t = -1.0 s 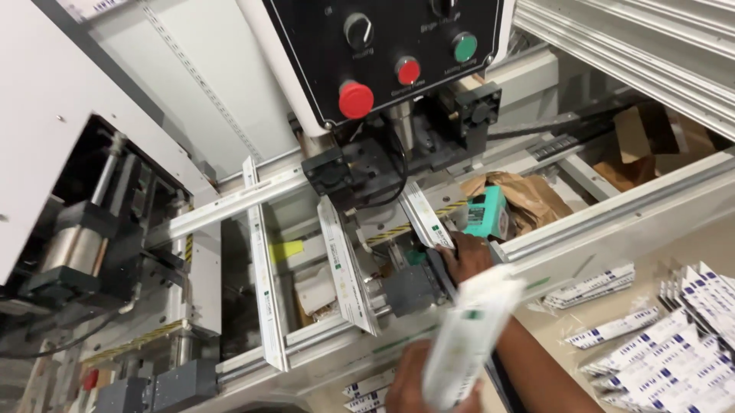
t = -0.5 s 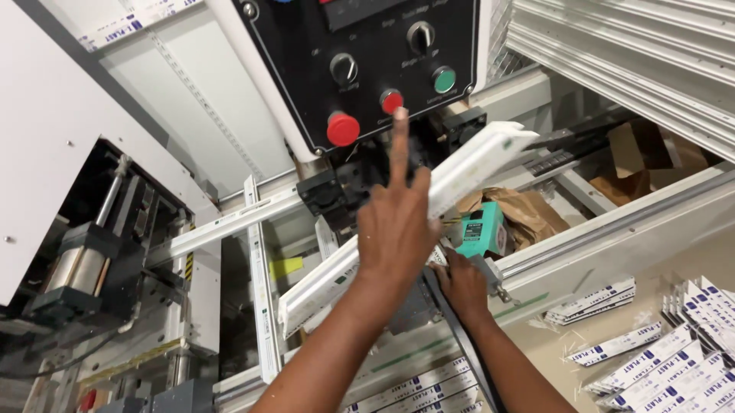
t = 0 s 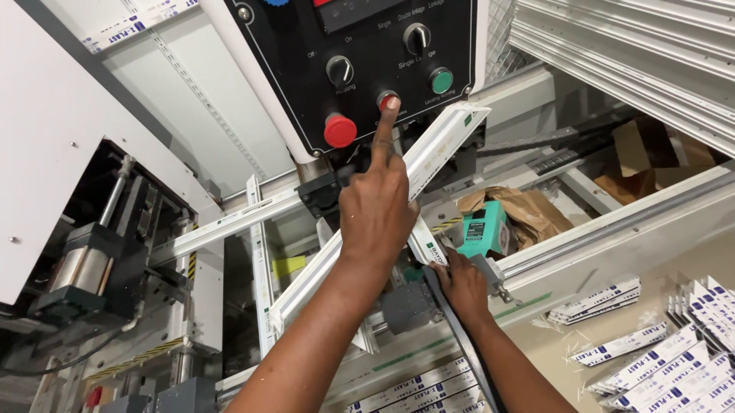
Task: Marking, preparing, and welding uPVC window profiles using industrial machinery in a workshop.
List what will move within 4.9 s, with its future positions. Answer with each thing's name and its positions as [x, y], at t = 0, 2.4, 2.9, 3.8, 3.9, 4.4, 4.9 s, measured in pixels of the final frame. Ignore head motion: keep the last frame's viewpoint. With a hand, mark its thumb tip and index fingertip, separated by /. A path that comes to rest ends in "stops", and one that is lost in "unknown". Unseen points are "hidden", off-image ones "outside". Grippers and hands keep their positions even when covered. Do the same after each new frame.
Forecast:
white mitred uPVC profile: [379, 216] [204, 384] [136, 366] [123, 364] [119, 366] [120, 371] [125, 375]
left hand: [393, 195]/[388, 171] outside outside/[84, 412] [114, 401]/[103, 406] [111, 402]/[100, 407] stops
right hand: [434, 263]/[447, 248] outside [122, 379]/[147, 345] outside outside outside outside

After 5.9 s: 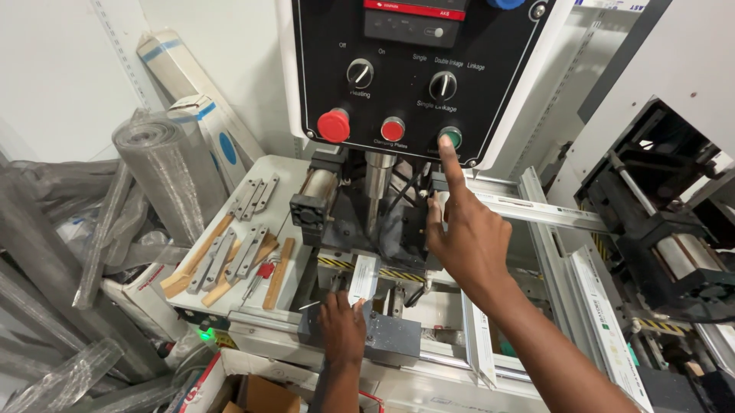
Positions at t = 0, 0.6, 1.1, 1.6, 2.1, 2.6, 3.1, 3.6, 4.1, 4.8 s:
right hand: [434, 208]/[454, 141] [398, 356]/[399, 321] [382, 405]/[398, 340] [381, 406]/[398, 340] [379, 406]/[398, 341] [379, 407]/[398, 343] [379, 408]/[398, 344] [379, 408]/[398, 343] [377, 407]/[397, 342] [376, 408]/[396, 348]

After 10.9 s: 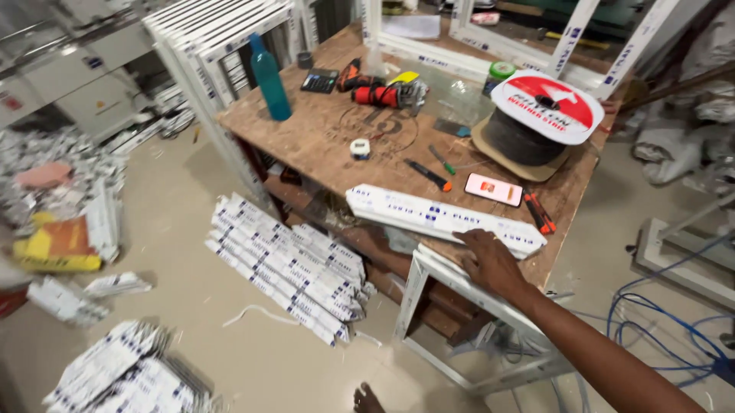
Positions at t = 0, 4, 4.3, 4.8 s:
right hand: [463, 265]/[456, 236] [369, 370]/[367, 339] [348, 336]/[346, 317] [336, 285]/[336, 273]

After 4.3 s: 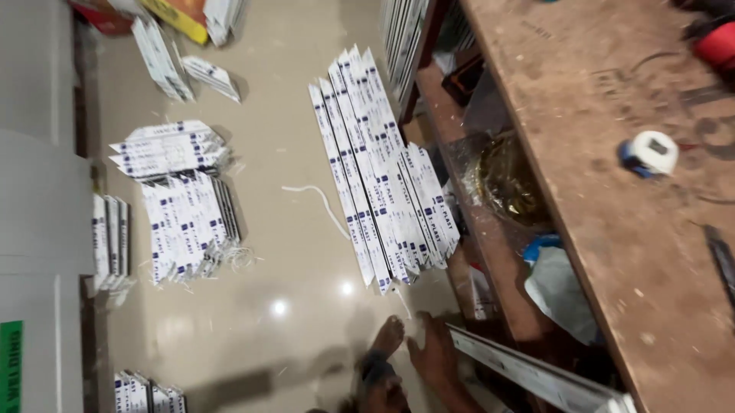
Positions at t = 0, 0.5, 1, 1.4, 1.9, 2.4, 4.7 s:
bundle of I-PLAST profiles: [423, 204] [423, 204] [423, 204] [423, 204] [427, 198] [422, 201] [657, 387]
left hand: [408, 389]/[400, 369] [406, 244]/[390, 249] [420, 203]/[408, 210] [424, 203]/[395, 203] [423, 204]/[392, 200] [409, 212]/[399, 211] unknown
right hand: [410, 342]/[421, 317] [422, 243]/[430, 229] [421, 225]/[426, 207] [424, 220]/[424, 212] [421, 218]/[422, 212] [410, 219]/[427, 199] outside/[687, 366]

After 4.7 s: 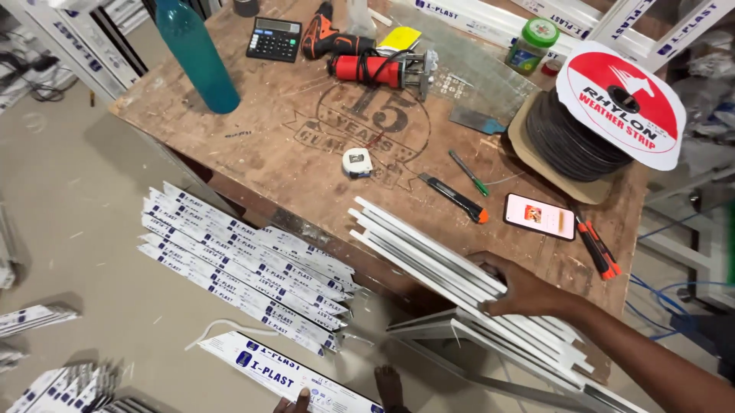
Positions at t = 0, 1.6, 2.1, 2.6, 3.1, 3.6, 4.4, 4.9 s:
bundle of I-PLAST profiles: [465, 287] [530, 268] [507, 254] [499, 265] [488, 296] hidden hidden hidden
small bundle of I-PLAST profiles: hidden hidden [313, 361] [347, 356] outside outside outside outside
right hand: [482, 309]/[464, 263] [520, 242]/[500, 242] [512, 238]/[526, 229] [491, 267]/[511, 245] outside/[368, 356] outside outside outside

